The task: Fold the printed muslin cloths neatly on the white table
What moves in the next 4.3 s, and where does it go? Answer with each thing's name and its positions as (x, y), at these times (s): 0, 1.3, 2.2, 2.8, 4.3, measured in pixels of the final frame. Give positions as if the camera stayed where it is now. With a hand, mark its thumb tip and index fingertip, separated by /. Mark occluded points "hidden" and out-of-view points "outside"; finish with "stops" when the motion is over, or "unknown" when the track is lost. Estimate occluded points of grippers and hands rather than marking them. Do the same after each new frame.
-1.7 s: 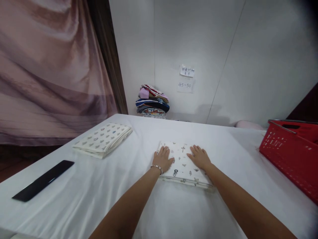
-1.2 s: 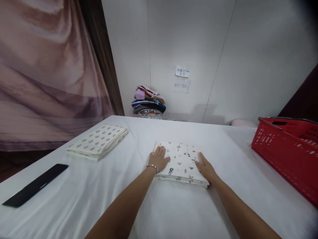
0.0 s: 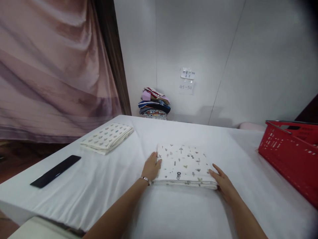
white muslin cloth with small mixed prints: (185, 165) (185, 168) (184, 170) (179, 172) (181, 175)
left hand: (160, 160)/(158, 153) (159, 161)/(157, 161) (156, 171)/(151, 165) (149, 172)/(149, 172) (150, 186)/(147, 176)
right hand: (210, 169)/(212, 165) (209, 170)/(213, 164) (207, 178)/(210, 168) (197, 184)/(195, 175) (152, 183)/(150, 181)

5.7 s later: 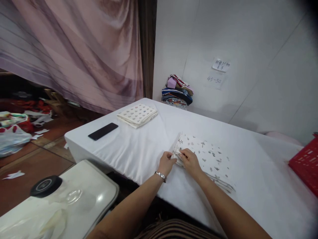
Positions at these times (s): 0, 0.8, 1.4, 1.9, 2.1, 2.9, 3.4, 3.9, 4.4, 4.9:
white muslin cloth with small mixed prints: (205, 159) (204, 159) (204, 158) (204, 158) (204, 158) (204, 158) (204, 158) (203, 157) (200, 155) (201, 155)
left hand: (176, 159)/(172, 156) (177, 157)/(173, 156) (174, 157)/(173, 158) (174, 157)/(173, 157) (173, 157)/(173, 155) (174, 159)/(172, 151) (175, 160)/(173, 152) (177, 155)/(172, 150) (176, 152)/(172, 147) (178, 152)/(176, 148)
right hand: (181, 154)/(178, 155) (181, 154)/(179, 155) (180, 156)/(177, 156) (179, 157)/(176, 157) (179, 158)/(176, 158) (179, 157)/(175, 158) (179, 157)/(176, 159) (184, 165)/(179, 162) (232, 177)/(230, 173) (234, 174)/(228, 180)

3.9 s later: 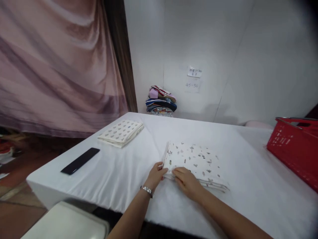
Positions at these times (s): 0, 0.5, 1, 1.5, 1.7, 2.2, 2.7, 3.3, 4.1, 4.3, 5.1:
left hand: (168, 168)/(163, 164) (167, 165)/(163, 160) (169, 165)/(167, 160) (167, 165)/(163, 159) (168, 165)/(163, 159) (169, 168)/(163, 159) (193, 172)/(194, 165) (220, 182)/(226, 179) (220, 183)/(225, 181) (222, 184)/(224, 183) (219, 189)/(221, 184)
right hand: (176, 178)/(170, 176) (224, 176)/(222, 173) (225, 173)/(221, 181) (221, 187)/(224, 174) (224, 184)/(225, 170) (228, 187)/(227, 175) (229, 188)/(230, 179) (229, 190)/(228, 175) (231, 191)/(228, 176) (231, 191)/(228, 176) (228, 183)/(226, 177)

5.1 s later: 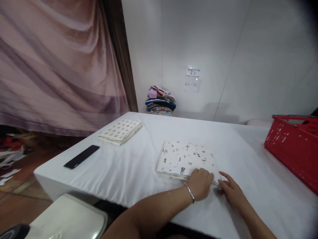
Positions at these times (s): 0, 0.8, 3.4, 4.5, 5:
white muslin cloth with small mixed prints: (187, 161) (187, 164) (190, 166) (188, 155) (188, 154)
left hand: (209, 184)/(212, 179) (173, 176)/(179, 170) unknown
right hand: (219, 179)/(218, 173) (219, 182)/(215, 175) (203, 146)/(210, 146) (201, 141)/(207, 140) (206, 157)/(212, 156)

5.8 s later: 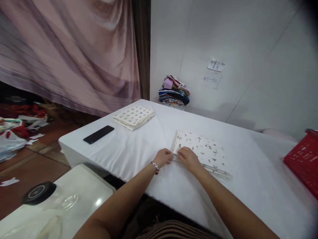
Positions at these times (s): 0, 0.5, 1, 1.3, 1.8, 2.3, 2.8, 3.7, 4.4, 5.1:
left hand: (174, 155)/(172, 154) (174, 157)/(173, 159) (174, 158)/(173, 160) (173, 159)/(174, 161) (173, 157)/(173, 160) (175, 161)/(174, 158) (173, 160)/(174, 158) (174, 160)/(176, 156) (174, 157)/(173, 159) (176, 158)/(172, 158)

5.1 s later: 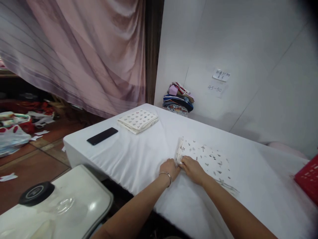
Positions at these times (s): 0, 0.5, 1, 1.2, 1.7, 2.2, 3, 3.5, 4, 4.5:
white muslin cloth with small mixed prints: (207, 163) (207, 163) (208, 165) (207, 164) (206, 163) (207, 163) (205, 162) (204, 161) (201, 160) (198, 159)
left hand: (179, 166)/(175, 166) (179, 167)/(176, 162) (182, 166)/(178, 166) (182, 164)/(179, 163) (181, 165)/(180, 163) (181, 167)/(178, 162) (177, 164)/(174, 161) (177, 165)/(174, 161) (177, 162)/(174, 159) (171, 154)/(168, 152)
right hand: (181, 164)/(183, 167) (183, 163)/(184, 166) (184, 162)/(185, 166) (185, 161)/(187, 165) (183, 163)/(185, 167) (183, 167)/(182, 168) (188, 163)/(184, 158) (181, 147)/(181, 141) (221, 157)/(221, 152) (232, 185)/(231, 181)

